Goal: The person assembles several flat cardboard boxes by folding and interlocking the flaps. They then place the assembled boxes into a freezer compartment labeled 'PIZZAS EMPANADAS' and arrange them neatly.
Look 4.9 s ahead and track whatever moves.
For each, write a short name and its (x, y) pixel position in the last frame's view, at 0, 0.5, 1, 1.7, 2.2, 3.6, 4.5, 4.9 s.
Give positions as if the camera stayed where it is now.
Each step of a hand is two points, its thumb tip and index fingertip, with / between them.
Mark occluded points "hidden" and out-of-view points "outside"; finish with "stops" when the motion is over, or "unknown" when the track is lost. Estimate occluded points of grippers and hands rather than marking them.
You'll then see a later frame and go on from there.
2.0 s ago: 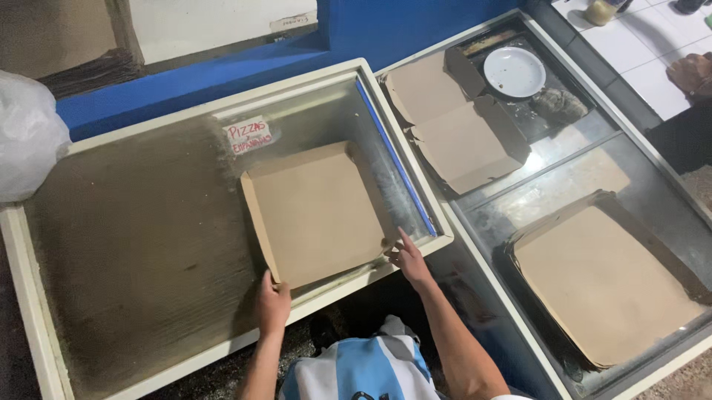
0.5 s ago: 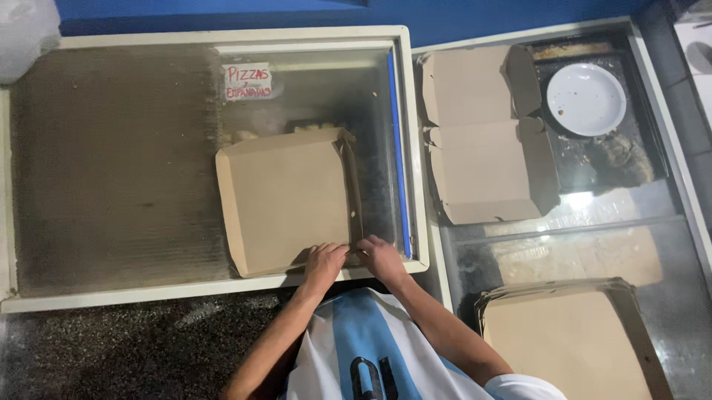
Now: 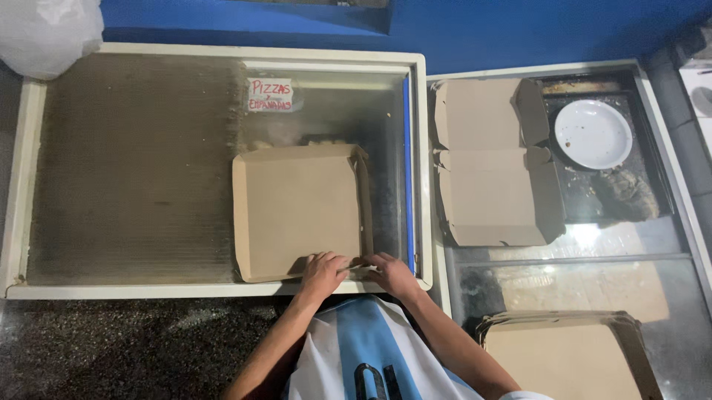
brown cardboard pizza box base: (300, 211) (303, 207) (311, 202) (314, 204) (320, 205) (320, 213) (318, 203) (319, 199)
left hand: (349, 272)/(348, 260) (234, 273)/(243, 254) (271, 275)/(262, 269) (287, 267)/(288, 267) (279, 270)/(284, 264) (278, 263)/(274, 258) (288, 262)/(280, 267) (265, 251)/(273, 237)
right hand: (366, 274)/(364, 263) (373, 261)/(371, 256) (281, 294)/(280, 274) (284, 286)/(287, 284) (285, 282)/(288, 278) (287, 295)/(296, 275) (288, 279)/(291, 278) (298, 284)/(302, 281)

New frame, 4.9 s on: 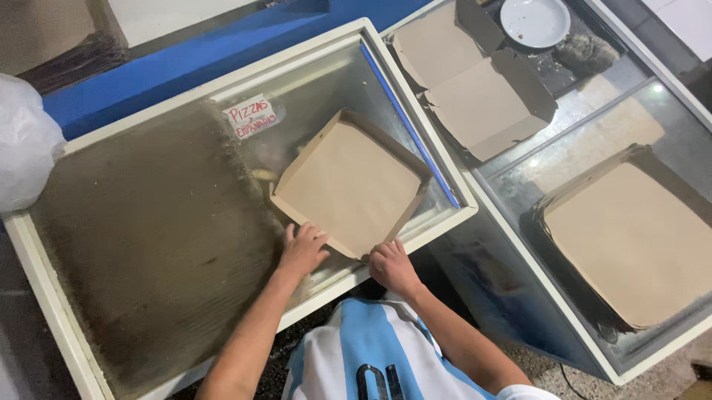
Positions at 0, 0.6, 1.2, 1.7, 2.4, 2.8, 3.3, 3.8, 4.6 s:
brown cardboard pizza box base: (349, 184) (357, 189) (342, 185) (344, 184) (349, 183) (356, 187) (324, 192) (192, 206) (157, 197)
left hand: (328, 253)/(326, 239) (366, 261)/(364, 250) (347, 260)/(344, 258) (355, 250)/(358, 250) (327, 249)/(329, 245) (306, 210)/(287, 195) (261, 238)/(258, 230) (159, 281)/(139, 276) (242, 269)/(231, 263)
right hand: (371, 266)/(374, 261) (380, 249)/(375, 245) (357, 269)/(358, 264) (356, 261)/(359, 261) (385, 251)/(385, 248) (398, 230)/(416, 214) (380, 224)/(383, 208) (249, 219)/(253, 194) (348, 251)/(349, 251)

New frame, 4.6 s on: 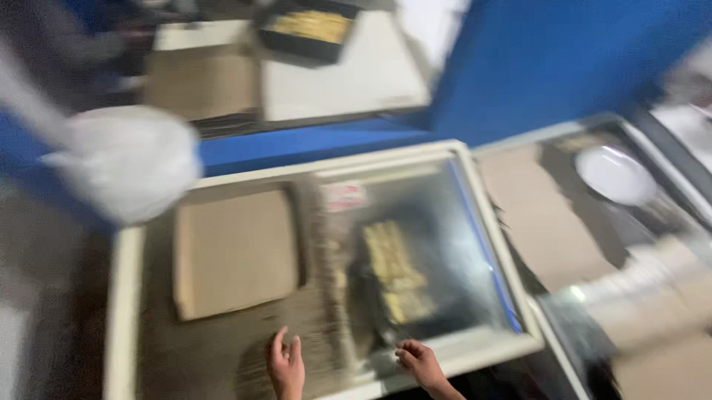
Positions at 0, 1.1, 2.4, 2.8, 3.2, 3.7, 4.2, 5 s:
brown cardboard pizza box lid: hidden outside outside outside (618, 357) (436, 327) (441, 300) (481, 284)
left hand: (295, 337)/(285, 327) (631, 386)/(614, 364) (662, 397)/(651, 366) (611, 367)/(598, 353) (433, 361)/(430, 361) (351, 375)/(349, 376) (370, 327)/(349, 310) (477, 351)/(472, 356)
right hand: (397, 349)/(398, 349) outside outside outside (616, 394)/(605, 367) (477, 332)/(478, 311) (484, 336)/(476, 319) (488, 342)/(474, 331)

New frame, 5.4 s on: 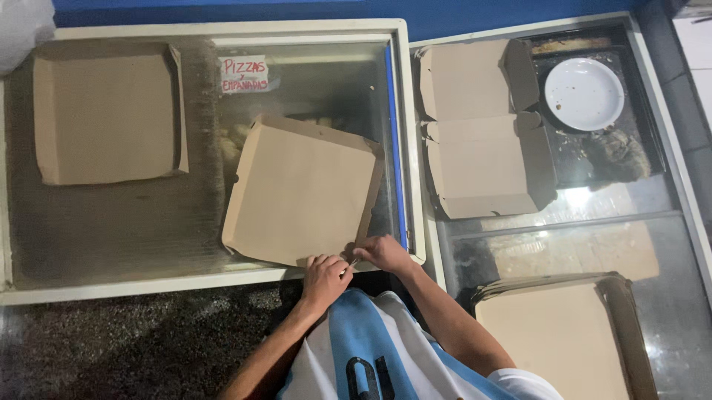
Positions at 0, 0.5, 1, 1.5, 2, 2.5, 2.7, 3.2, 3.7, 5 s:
brown cardboard pizza box lid: (304, 194) (302, 195) (302, 192) (306, 190) (322, 188) stops
left hand: (349, 265)/(344, 273) (350, 264)/(341, 279) (356, 263)/(344, 265) (290, 264)/(292, 258) (290, 282)/(287, 259) (288, 262)/(282, 259) (291, 258)/(283, 262) (287, 256)/(279, 264) (289, 255)/(282, 263) (279, 234)/(284, 232)
right hand: (351, 251)/(361, 255) (353, 255)/(351, 252) (361, 254)/(355, 252) (375, 239)/(377, 226) (333, 263)/(332, 256) (308, 276)/(308, 267) (303, 270)/(304, 266) (312, 266)/(313, 266) (314, 261)/(315, 260) (322, 264)/(325, 265)

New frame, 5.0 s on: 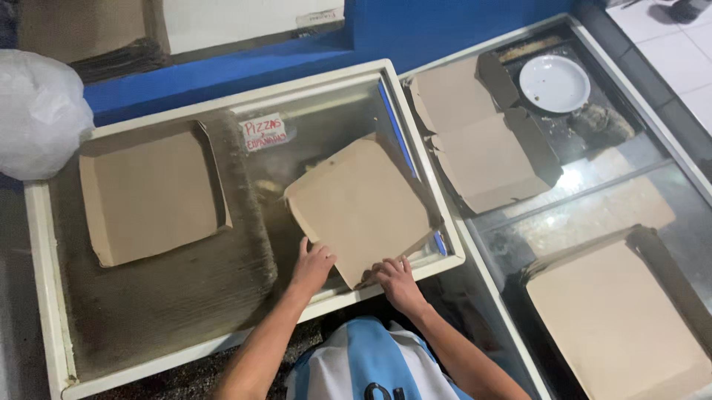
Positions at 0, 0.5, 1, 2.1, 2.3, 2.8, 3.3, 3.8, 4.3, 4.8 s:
brown cardboard pizza box lid: (362, 209) (342, 208) (356, 206) (358, 203) (358, 204) (363, 202) (364, 201) (369, 214) (339, 213) (354, 211)
left hand: (327, 263)/(331, 261) (355, 273)/(356, 268) (311, 276)/(312, 271) (323, 269)/(318, 272) (319, 269)/(314, 272) (324, 275)/(319, 275) (335, 267)/(329, 268) (332, 286)/(333, 262) (325, 280)/(330, 278) (388, 260)/(383, 258)
right hand: (376, 281)/(378, 281) (381, 269)/(374, 260) (390, 255)/(388, 254) (343, 270)/(342, 268) (344, 270)/(343, 268) (346, 265)/(345, 266) (348, 268)/(347, 267) (366, 279)/(366, 278) (381, 272)/(377, 269) (400, 258)/(397, 254)

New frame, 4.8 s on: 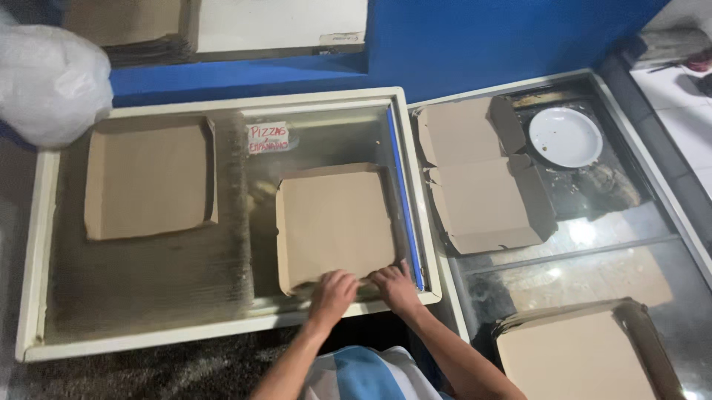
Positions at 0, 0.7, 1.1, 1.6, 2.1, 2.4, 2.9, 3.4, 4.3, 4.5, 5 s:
brown cardboard pizza box lid: (337, 229) (335, 227) (339, 224) (338, 222) (343, 221) (344, 221) (345, 223) (343, 241) (267, 257) (215, 256) (131, 178)
left hand: (360, 283)/(356, 281) (294, 308)/(290, 307) (302, 300)/(296, 304) (298, 296)/(292, 300) (314, 289)/(307, 296) (307, 283)/(301, 283) (306, 278)/(294, 273) (294, 277)/(288, 275) (150, 278)/(165, 251) (109, 263)/(123, 237) (49, 172)/(53, 159)
right hand: (375, 284)/(373, 280) (328, 304)/(327, 294) (327, 291)/(327, 290) (325, 286)/(325, 288) (325, 288)/(326, 289) (328, 288)/(325, 286) (402, 248)/(409, 224) (401, 238)/(402, 238) (348, 224)/(342, 213) (296, 218)/(290, 203) (200, 166)/(205, 144)

